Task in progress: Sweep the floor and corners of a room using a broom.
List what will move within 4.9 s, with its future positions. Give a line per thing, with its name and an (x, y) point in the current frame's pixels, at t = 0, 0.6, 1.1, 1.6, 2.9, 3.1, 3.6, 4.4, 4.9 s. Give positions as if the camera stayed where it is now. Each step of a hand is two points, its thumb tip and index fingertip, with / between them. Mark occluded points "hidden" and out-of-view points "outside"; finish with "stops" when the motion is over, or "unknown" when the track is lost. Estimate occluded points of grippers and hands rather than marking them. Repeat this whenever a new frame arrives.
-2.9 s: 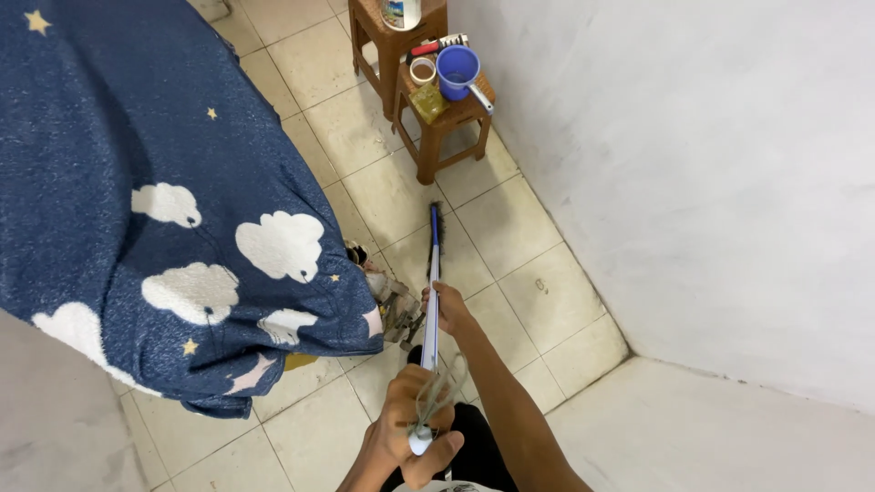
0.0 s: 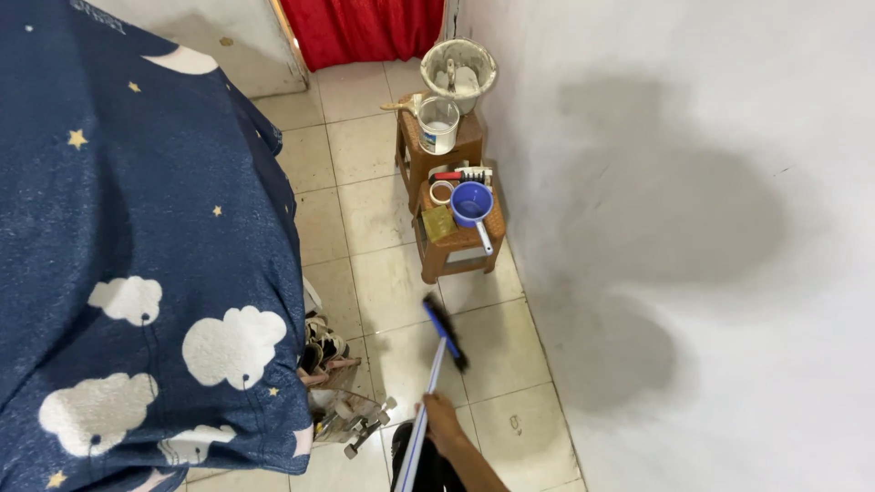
broom with pale blue handle and black bristles: (429, 391) (358, 370) (349, 333) (264, 205) outside outside outside outside outside
right hand: (424, 395)/(420, 397) (366, 364)/(363, 368) (361, 342)/(356, 345) (293, 235)/(282, 242) outside outside outside outside outside

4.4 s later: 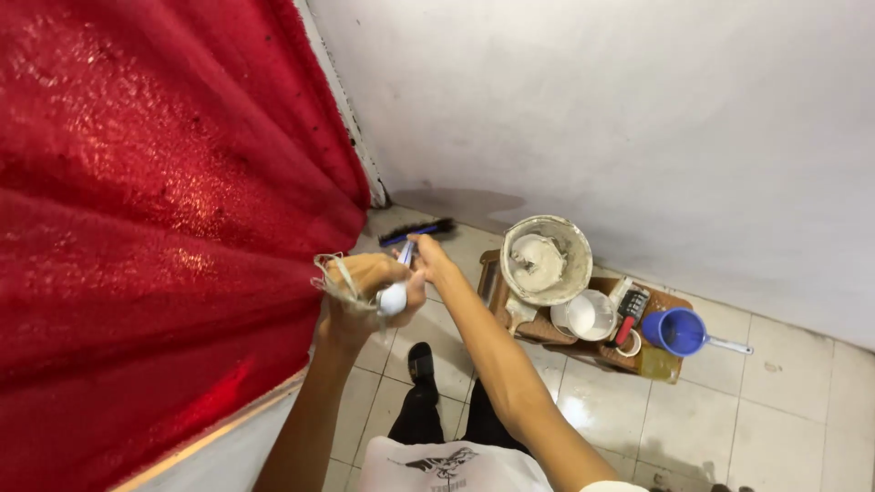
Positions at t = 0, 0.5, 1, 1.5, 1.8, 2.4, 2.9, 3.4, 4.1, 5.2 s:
broom with pale blue handle and black bristles: (407, 254) (423, 342) (442, 404) (487, 462) outside outside outside outside outside outside
left hand: (421, 271)/(402, 280) (429, 411)/(412, 415) outside outside outside outside outside outside outside outside
right hand: (413, 239)/(401, 242) (418, 330)/(413, 336) (432, 377)/(423, 377) (461, 415)/(457, 420) (511, 466)/(504, 467) (487, 480)/(483, 481) outside outside outside outside

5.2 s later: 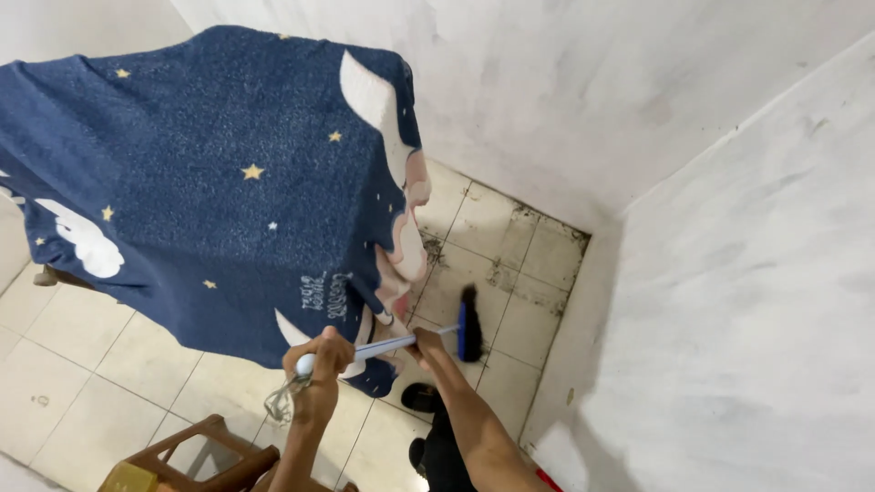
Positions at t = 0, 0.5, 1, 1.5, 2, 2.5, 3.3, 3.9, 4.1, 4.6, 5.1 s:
broom with pale blue handle and black bristles: (410, 340) (473, 375) (487, 330) (494, 273) (511, 475) (473, 427) (466, 398) (534, 290) (573, 210) (494, 87) (485, 72)
left hand: (331, 333)/(339, 367) (440, 375)/(421, 414) (452, 312)/(447, 341) (506, 314)/(482, 337) (498, 482)/outside outside (427, 349)/(421, 380) (525, 262)/(511, 296) (529, 201)/(531, 236) (507, 67)/(506, 95) (468, 2)/(476, 38)
right hand: (414, 326)/(410, 334) (472, 359)/(469, 362) (485, 329)/(484, 336) (476, 281)/(475, 285) (499, 467)/(497, 471) (456, 404)/(456, 407) (458, 392)/(454, 395) (518, 290)/(515, 295) (556, 230)/(549, 233) (475, 120)/(472, 128) (481, 124)/(479, 133)

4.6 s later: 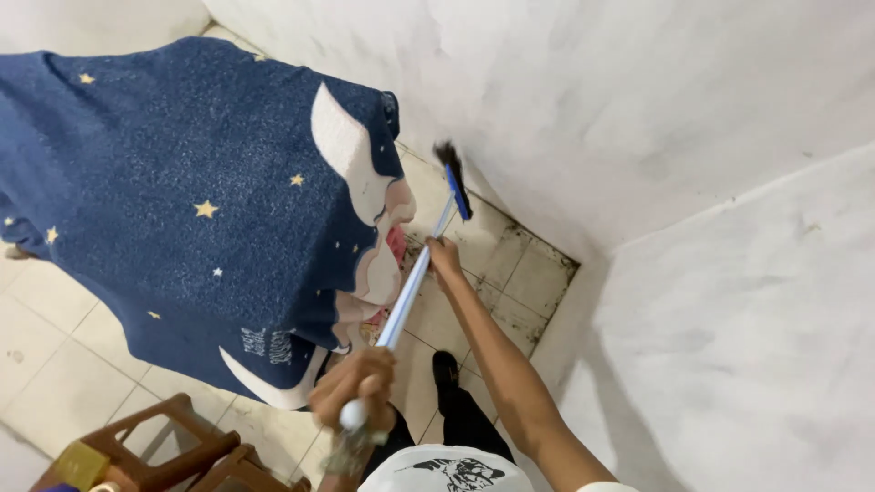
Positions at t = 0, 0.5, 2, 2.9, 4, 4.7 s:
broom with pale blue handle and black bristles: (427, 251) (432, 201) (468, 238) (497, 270) (430, 309) (404, 400)
left hand: (370, 371)/(379, 383) (354, 220)/(374, 246) (415, 202)/(409, 239) (448, 264)/(449, 297) (475, 439)/(438, 461) outside
right hand: (427, 237)/(424, 243) (444, 223)/(442, 231) (461, 257)/(454, 260) (480, 288)/(483, 289) (433, 297)/(427, 306) (416, 354)/(411, 362)

